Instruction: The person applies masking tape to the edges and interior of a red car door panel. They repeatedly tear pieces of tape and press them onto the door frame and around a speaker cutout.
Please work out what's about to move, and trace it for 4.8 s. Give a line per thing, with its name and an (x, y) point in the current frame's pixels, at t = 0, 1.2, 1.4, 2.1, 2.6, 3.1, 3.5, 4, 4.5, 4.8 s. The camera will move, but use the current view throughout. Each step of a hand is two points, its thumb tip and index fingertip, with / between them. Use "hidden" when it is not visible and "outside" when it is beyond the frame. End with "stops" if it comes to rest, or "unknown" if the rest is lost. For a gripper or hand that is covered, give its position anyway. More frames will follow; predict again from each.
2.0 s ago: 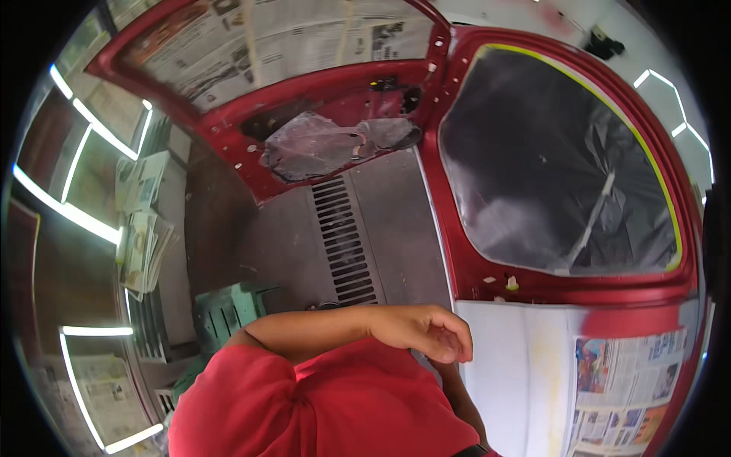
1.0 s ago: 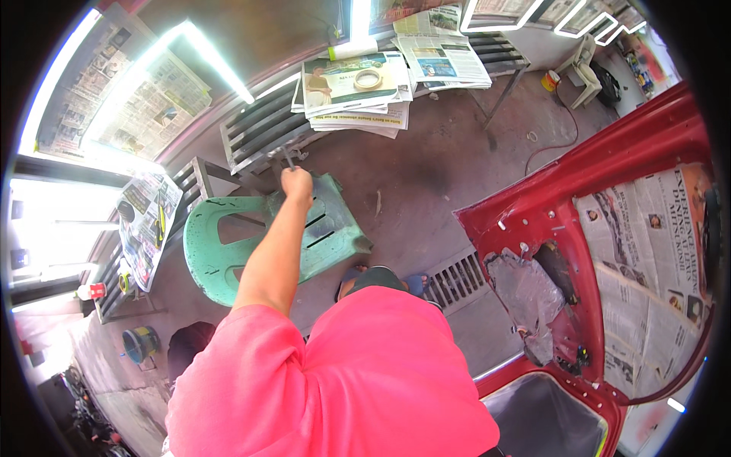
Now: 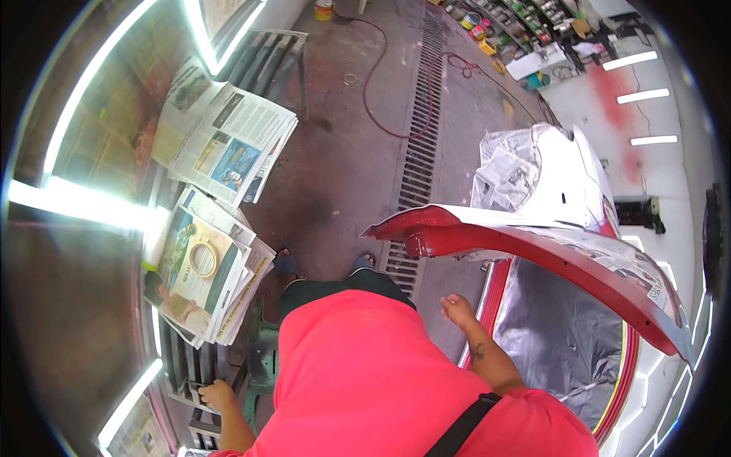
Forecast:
left hand: (213, 386)/(200, 388) (283, 201)/(280, 191) (308, 166)/(301, 153) (393, 278)/(388, 268) (398, 264)/(394, 259) (483, 283)/(479, 279) (588, 272)/(592, 271) (654, 227)/(654, 212) stops
right hand: (441, 301)/(442, 308) (389, 384)/(383, 385) (389, 385)/(383, 385) (383, 414)/(377, 412) (398, 405)/(392, 402) (444, 400)/(440, 398) (454, 384)/(451, 385) (446, 381)/(445, 381) stops

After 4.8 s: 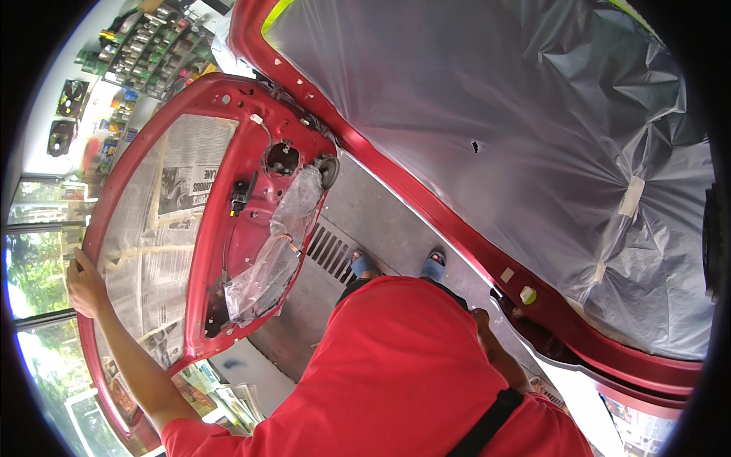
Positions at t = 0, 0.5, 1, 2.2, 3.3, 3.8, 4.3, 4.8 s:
thin masking tape roll: hidden hidden hidden (248, 219) (270, 335) (267, 420) (275, 438) (275, 438)
thicker masking tape roll: hidden hidden hidden hidden (235, 408) (235, 408) (235, 408) (219, 401)
left hand: (76, 248)/(79, 259) (79, 246)/(82, 258) (80, 249)/(79, 257) (257, 247)/(233, 224) (274, 341)/(269, 338) (267, 419)/(272, 419) (250, 411)/(249, 414) (227, 400)/(229, 402)
right hand: (464, 313)/(465, 316) (463, 315)/(469, 313) (467, 290)/(479, 281) (267, 242)/(254, 230) (281, 324)/(282, 324) (292, 290)/(290, 285) (298, 275)/(299, 269) (264, 326)/(265, 316)

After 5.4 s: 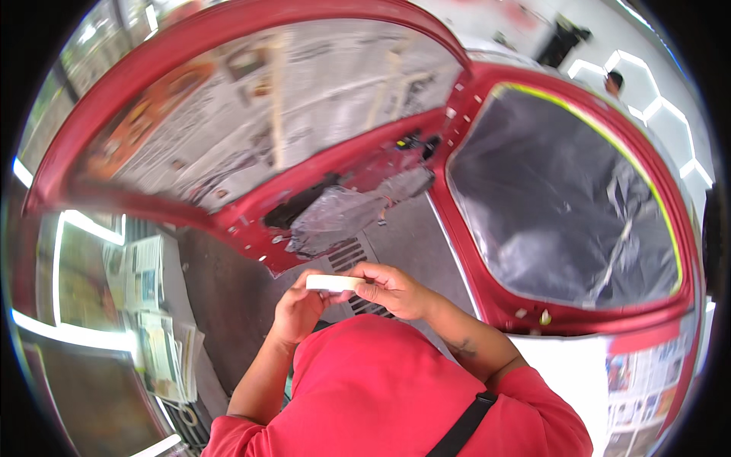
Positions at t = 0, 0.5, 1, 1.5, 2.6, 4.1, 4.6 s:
thicker masking tape roll: (335, 283) (475, 289) (467, 242) (456, 203) (463, 149) (519, 164) (520, 149)
left hand: (307, 286)/(326, 276) (454, 283)/(453, 279) (444, 242)/(440, 241) (437, 208)/(434, 209) (462, 157)/(458, 160) (433, 184)/(424, 197) (449, 176)/(445, 165)
right hand: (355, 288)/(344, 286) (459, 308)/(463, 300) (464, 250)/(464, 244) (451, 212)/(452, 207) (467, 152)/(463, 146) (512, 173)/(516, 167) (508, 164)/(512, 161)

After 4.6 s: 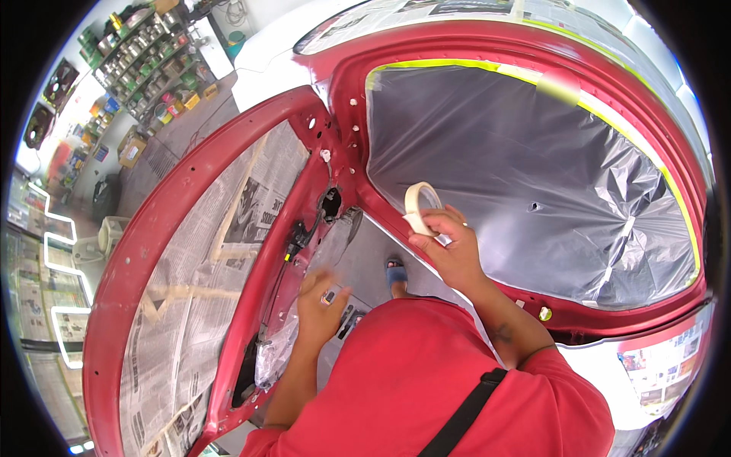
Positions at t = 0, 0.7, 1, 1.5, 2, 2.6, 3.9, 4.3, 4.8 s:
thicker masking tape roll: (423, 209) (403, 293) (412, 241) (382, 240) (377, 228) (379, 229) (378, 219) (385, 213) (378, 210)
torn masking tape strip: hidden hidden (378, 247) (370, 247) (367, 239) (369, 235) (368, 224) (369, 217) (371, 207)
left hand: (346, 289)/(335, 275) (375, 287)/(372, 285) (355, 251)/(353, 251) (361, 252)/(360, 252) (360, 245)/(360, 245) (363, 242)/(361, 241) (360, 228)/(358, 228) (365, 229)/(363, 230) (363, 210)/(361, 208)
right hand: (414, 240)/(420, 226) (401, 307)/(400, 284) (400, 240)/(398, 228) (383, 235)/(376, 231) (370, 229)/(366, 220) (373, 225)/(371, 220) (374, 216)/(371, 209) (381, 209)/(382, 196) (380, 201)/(370, 202)

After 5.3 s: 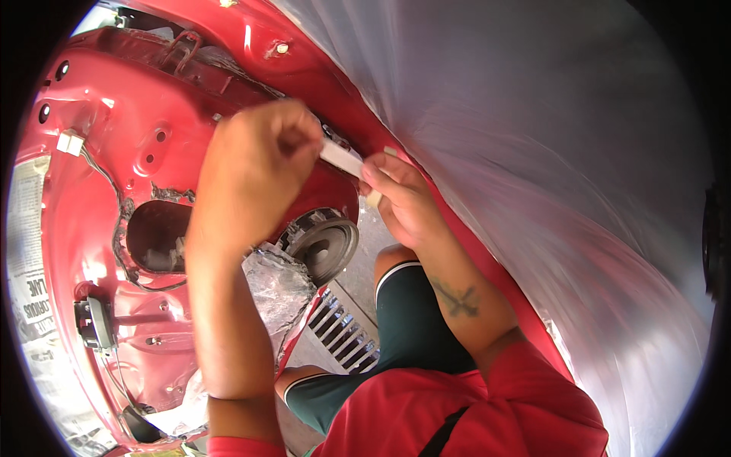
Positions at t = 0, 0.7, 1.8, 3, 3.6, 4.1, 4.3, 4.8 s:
thicker masking tape roll: (378, 190) (367, 148) (364, 151) (364, 151) (367, 157) (365, 153) (366, 159) (364, 154)
torn masking tape strip: (342, 158) (307, 137) (306, 144) (305, 144) (304, 143) (307, 144) (309, 145) hidden
left hand: (310, 146)/(306, 140) (279, 112)/(279, 113) (294, 114)/(290, 112) (295, 111)/(294, 110) (289, 113)/(293, 110) (282, 129)/(277, 130) (283, 134)/(279, 136) (291, 138)/(289, 138)
right hand: (368, 165)/(359, 169) (319, 145)/(320, 149) (318, 154)/(319, 156) (312, 151)/(312, 150) (322, 157)/(315, 155) (323, 156)/(313, 153) stops

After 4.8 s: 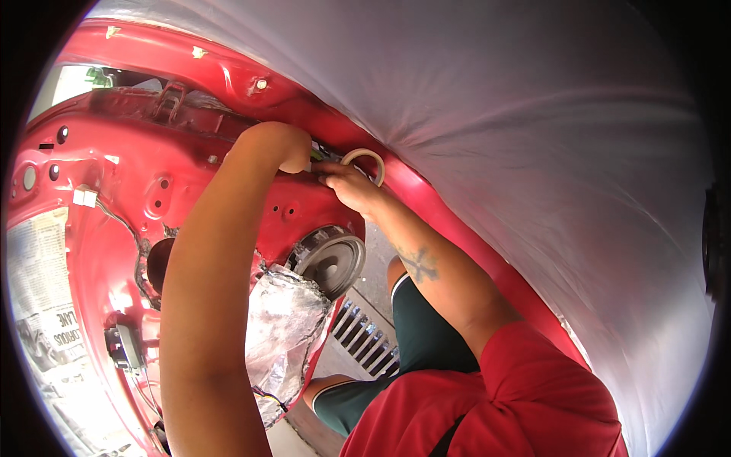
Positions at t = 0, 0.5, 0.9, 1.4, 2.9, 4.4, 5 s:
thicker masking tape roll: (363, 167) (366, 168) (352, 161) (342, 154) (377, 247) (377, 213) (335, 166)
torn masking tape strip: hidden hidden hidden hidden hidden (275, 199) (284, 127)
left hand: (289, 163)/(288, 162) (290, 154)/(291, 144) (289, 159)/(289, 155) (197, 83)/(211, 61) (367, 267)/(357, 255) (240, 191)/(228, 188) (251, 107)/(250, 101)
right hand: (320, 178)/(310, 171) (312, 163)/(310, 167) (315, 165)/(316, 177) (309, 159)/(303, 166) (402, 277)/(378, 205) (383, 167)/(360, 172) (318, 128)/(314, 134)

